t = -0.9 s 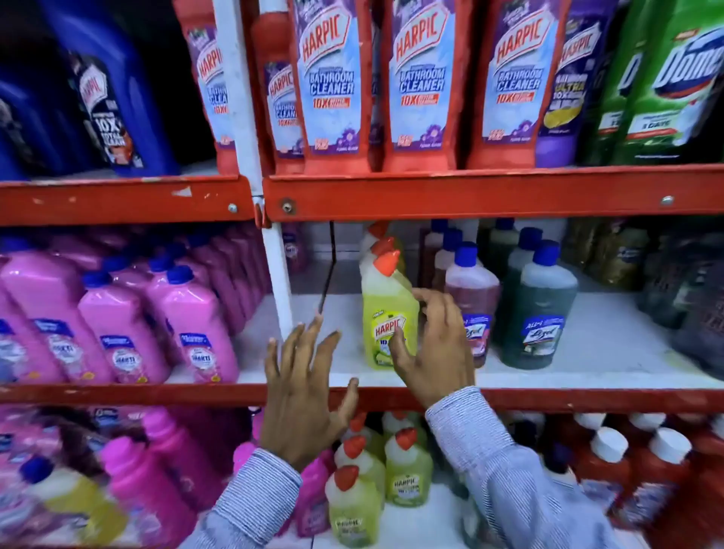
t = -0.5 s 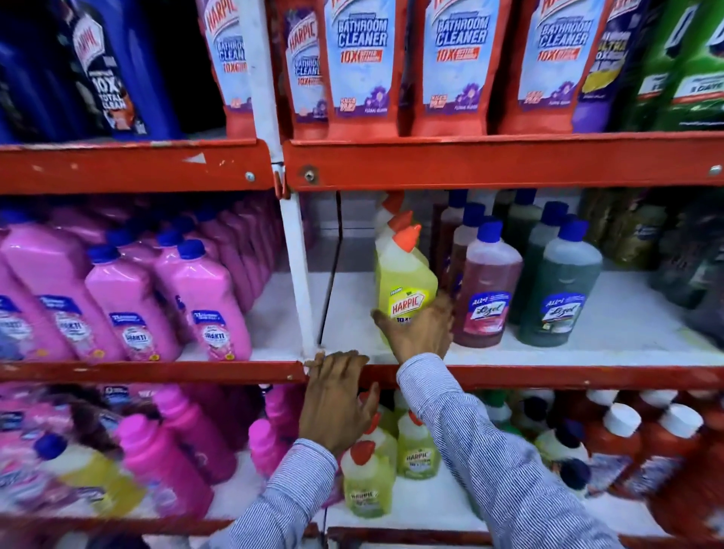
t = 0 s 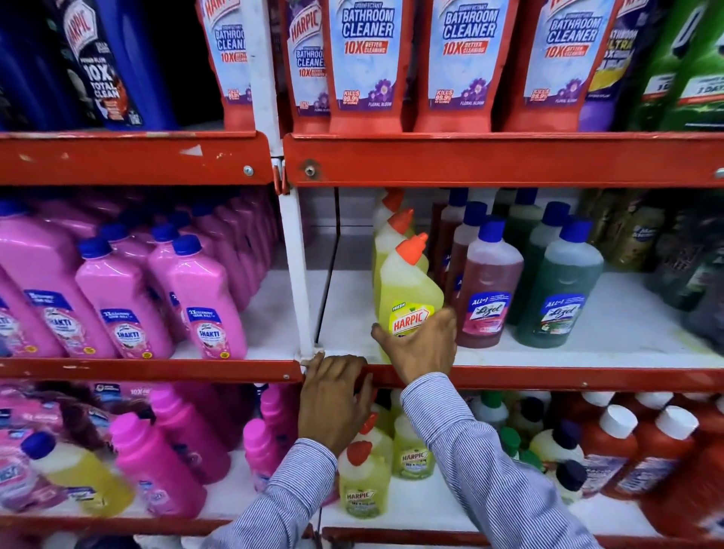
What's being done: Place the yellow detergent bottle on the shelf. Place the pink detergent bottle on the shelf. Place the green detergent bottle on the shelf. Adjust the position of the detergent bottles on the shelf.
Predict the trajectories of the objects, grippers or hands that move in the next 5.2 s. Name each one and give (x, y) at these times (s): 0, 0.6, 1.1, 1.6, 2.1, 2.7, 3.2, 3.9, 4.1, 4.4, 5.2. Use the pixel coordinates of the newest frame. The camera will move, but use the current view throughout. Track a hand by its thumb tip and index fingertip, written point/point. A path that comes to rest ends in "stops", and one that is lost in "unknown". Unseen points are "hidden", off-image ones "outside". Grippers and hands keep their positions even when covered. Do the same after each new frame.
pink Lizol bottle: (486, 284) (486, 284) (488, 283) (499, 300) (503, 301) (503, 301) (503, 301) (503, 301) (503, 301) (503, 301) (495, 300)
green Lizol bottle: (561, 284) (561, 284) (561, 284) (561, 284) (562, 283) (573, 297) (582, 301) stops
left hand: (368, 381)/(366, 372) (370, 377)/(369, 372) (374, 380)/(372, 370) (377, 380)/(370, 373) (380, 380)/(369, 372) (380, 380)/(370, 374) (379, 378)/(372, 368) (395, 363)/(391, 334) (397, 362)/(390, 333) (403, 366)/(387, 332) (491, 351)/(465, 331)
right hand: (374, 327)/(432, 318) (448, 323)/(491, 309) (450, 325)/(513, 305) (459, 346)/(522, 322) (531, 329)/(583, 319) (529, 336)/(589, 333) (563, 342)/(601, 331) (427, 363)/(432, 329) (427, 361)/(437, 330) (435, 362)/(440, 331) (503, 369)/(509, 326)

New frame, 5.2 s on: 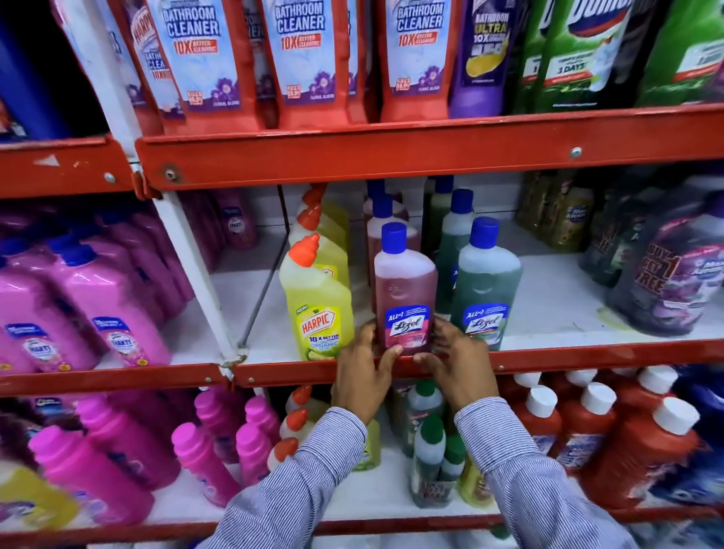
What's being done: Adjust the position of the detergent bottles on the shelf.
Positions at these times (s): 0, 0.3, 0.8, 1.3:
left hand: (401, 341)/(382, 323) (395, 344)/(379, 324) (469, 348)/(455, 321) (472, 338)/(457, 318)
right hand: (416, 358)/(423, 315) (416, 357)/(421, 312) (496, 347)/(506, 312) (491, 351)/(500, 320)

